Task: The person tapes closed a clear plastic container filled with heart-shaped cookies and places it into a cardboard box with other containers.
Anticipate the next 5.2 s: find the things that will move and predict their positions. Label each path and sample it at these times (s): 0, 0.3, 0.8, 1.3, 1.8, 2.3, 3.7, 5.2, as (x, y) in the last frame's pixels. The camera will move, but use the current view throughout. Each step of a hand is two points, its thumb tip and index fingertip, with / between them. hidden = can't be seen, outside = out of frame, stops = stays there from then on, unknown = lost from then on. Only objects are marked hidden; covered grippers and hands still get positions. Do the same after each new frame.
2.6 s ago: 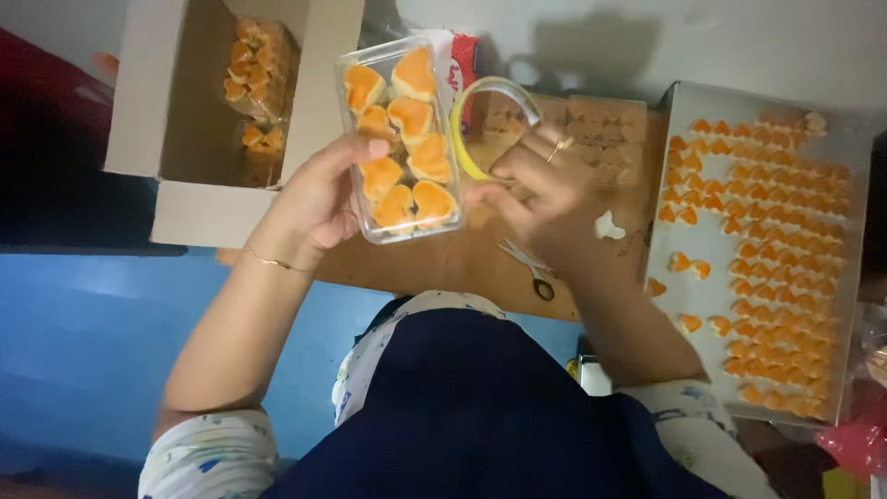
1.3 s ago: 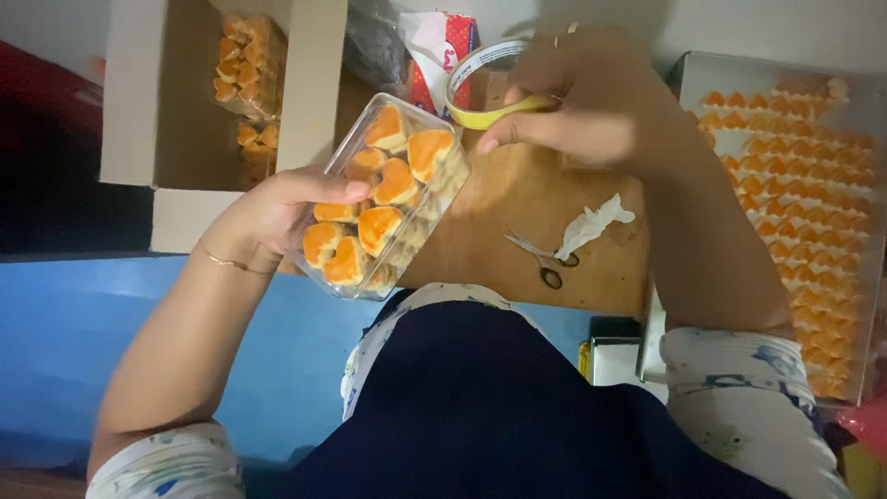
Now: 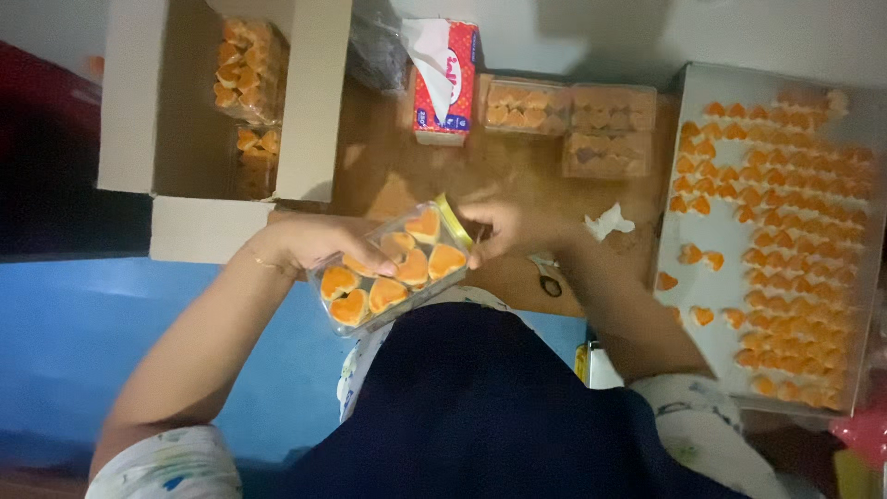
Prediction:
clear plastic container of heart-shaped cookies: (391, 268) (421, 195) (390, 124) (341, 115) (333, 138) (330, 148) (356, 286) (429, 256)
roll of clear yellowish tape: (455, 225) (497, 170) (482, 167) (515, 128) (502, 108) (481, 108) (468, 108) (499, 229)
left hand: (403, 279)/(427, 280) (332, 108)/(399, 162) (395, 112)/(370, 105) (344, 98)/(342, 94) (320, 131)/(341, 119) (322, 152)/(331, 124) (332, 317)/(387, 271) (446, 261)/(454, 243)
right hand: (464, 272)/(449, 241) (500, 222)/(474, 180) (424, 208)/(470, 144) (479, 194)/(511, 189) (461, 165)/(505, 164) (441, 172)/(506, 182) (464, 183)/(510, 161) (484, 247)/(492, 246)

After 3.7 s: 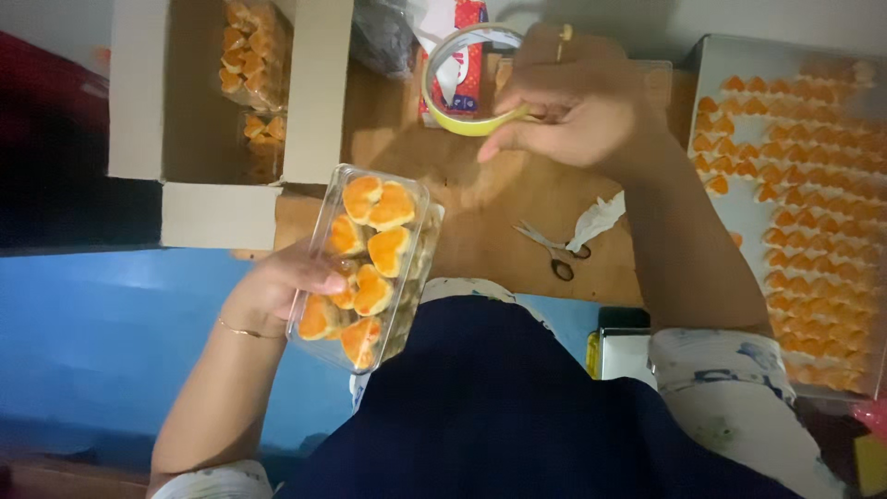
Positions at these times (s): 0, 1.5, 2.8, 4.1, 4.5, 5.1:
clear plastic container of heart-shaped cookies: (364, 268) (438, 242) (424, 232) stops
roll of clear yellowish tape: (475, 79) (509, 213) (491, 199) stops
black-handled scissors: (554, 251) (554, 251) (565, 232) (623, 230) (593, 278) (532, 263)
left hand: (340, 297)/(395, 251) (455, 245)/(464, 228) (481, 220)/(486, 212) (485, 228)/(493, 222) (487, 228)/(494, 224) (462, 215)/(459, 220)
right hand: (473, 159)/(519, 135) (495, 232)/(502, 231) (550, 242)/(551, 244) (608, 211)/(580, 211) (565, 278)/(559, 281) (505, 285)/(516, 285)

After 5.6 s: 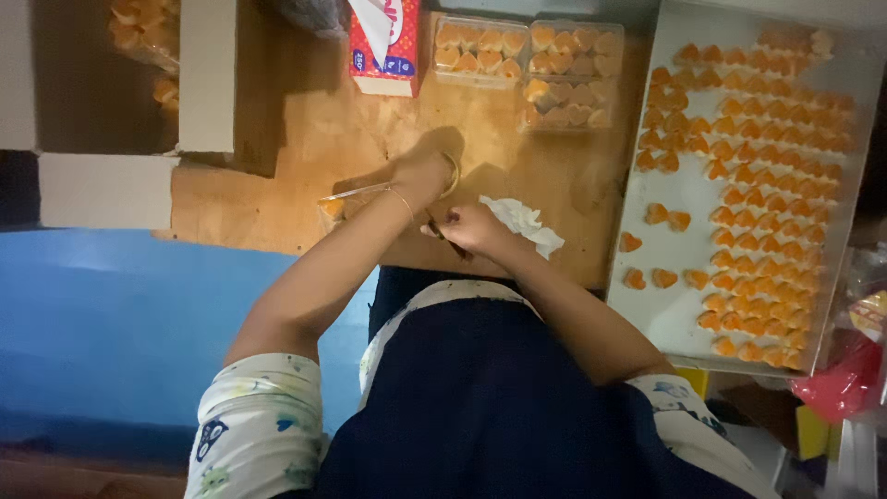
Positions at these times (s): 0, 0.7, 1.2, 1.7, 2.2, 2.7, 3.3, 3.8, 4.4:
clear plastic container of heart-shaped cookies: (364, 208) (364, 208) (364, 208) (364, 208) (364, 208) (364, 208) (368, 212) (374, 213) (401, 105)
roll of clear yellowish tape: (437, 175) (435, 174) (435, 176) (441, 174) (461, 139) (463, 138) (463, 138) (463, 138) hidden
black-handled scissors: (439, 230) (442, 231) (445, 232) (446, 227) (492, 208) (508, 205) stops
left hand: (424, 179)/(429, 187) (429, 178)/(429, 190) (418, 186)/(415, 197) (429, 177)/(429, 181) (446, 165)/(444, 172) (388, 205)/(383, 164) (401, 250)/(381, 189) (384, 236)/(384, 199) (308, 190)/(297, 100)
right hand: (432, 248)/(443, 250) (427, 245)/(449, 248) (435, 249)/(442, 249) (436, 244)/(451, 248) (488, 241)/(501, 228) (464, 211)/(456, 194) (416, 236)/(412, 213) (397, 250)/(410, 181) (413, 207)/(500, 136)

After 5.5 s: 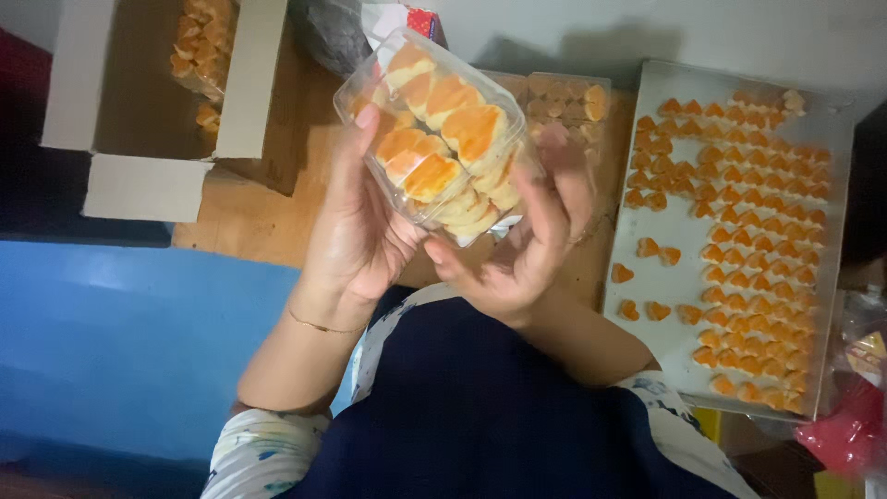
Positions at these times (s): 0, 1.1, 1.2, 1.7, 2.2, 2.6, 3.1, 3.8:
clear plastic container of heart-shaped cookies: (432, 134) (409, 122) (407, 120) (398, 116) (392, 125) (413, 139) (415, 142) (388, 129)
left hand: (372, 120)/(420, 88) (354, 117)/(402, 87) (353, 121)/(395, 89) (353, 125)/(373, 84) (347, 131)/(371, 88) (359, 136)/(405, 104) (363, 139)/(416, 113) (347, 139)/(373, 99)
right hand: (433, 249)/(518, 177) (427, 232)/(474, 175) (427, 233)/(483, 174) (425, 220)/(481, 174) (422, 230)/(487, 171) (411, 252)/(509, 137) (413, 259)/(497, 165) (432, 228)/(449, 201)

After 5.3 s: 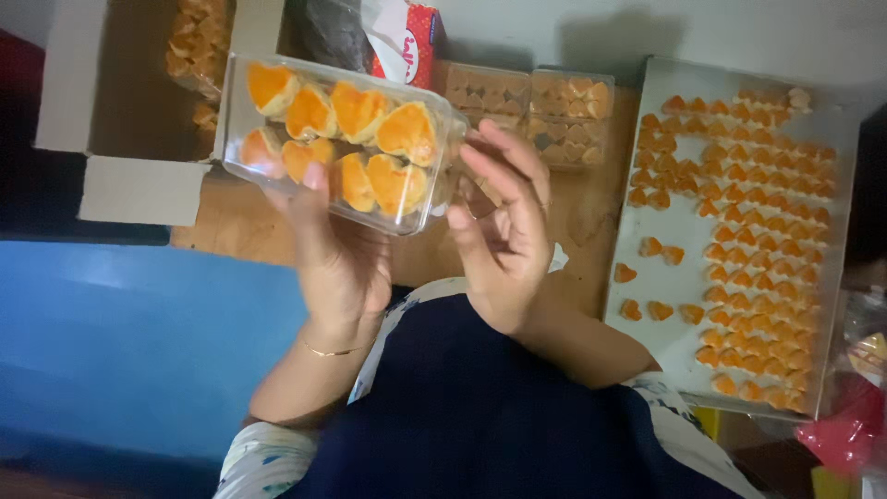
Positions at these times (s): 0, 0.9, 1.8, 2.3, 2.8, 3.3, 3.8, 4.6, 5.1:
clear plastic container of heart-shaped cookies: (341, 144) (335, 156) (317, 160) (316, 163) (334, 168) (356, 168) (346, 168) (333, 161) (340, 164)
left hand: (320, 181)/(276, 122) (333, 174)/(268, 155) (312, 184)/(259, 147) (308, 186)/(259, 158) (332, 194)/(277, 170) (347, 190)/(283, 165) (347, 188)/(275, 162) (324, 182)/(270, 161) (341, 188)/(280, 169)
right hand: (457, 215)/(472, 161) (451, 169)/(445, 168) (415, 235)/(443, 171) (442, 201)/(451, 183) (451, 184)/(453, 181) (483, 184)/(469, 197) (456, 183)/(456, 183) (454, 181)/(451, 175) (454, 171)/(449, 186)

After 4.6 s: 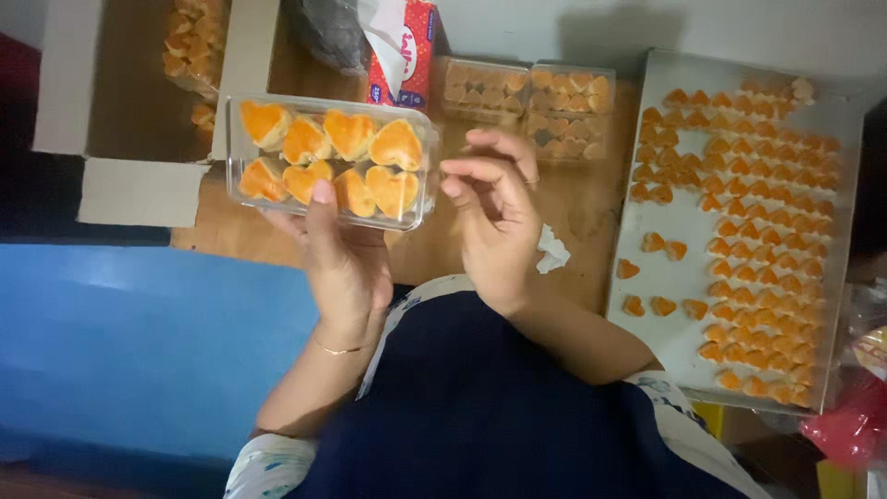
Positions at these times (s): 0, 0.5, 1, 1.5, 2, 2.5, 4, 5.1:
clear plastic container of heart-shaped cookies: (330, 162) (337, 166) (355, 167) (345, 164) (342, 161) (332, 165) (372, 161) (368, 167)
left hand: (321, 184)/(267, 164) (338, 190)/(277, 171) (344, 185)/(296, 161) (347, 181)/(282, 168) (338, 181)/(292, 167) (345, 189)/(267, 180) (353, 174)/(326, 157) (354, 180)/(316, 165)
right hand: (453, 181)/(450, 175) (453, 171)/(448, 186) (477, 187)/(471, 191) (451, 174)/(453, 173) (465, 182)/(463, 187) (442, 177)/(447, 168) (470, 191)/(462, 207) (474, 184)/(468, 192)

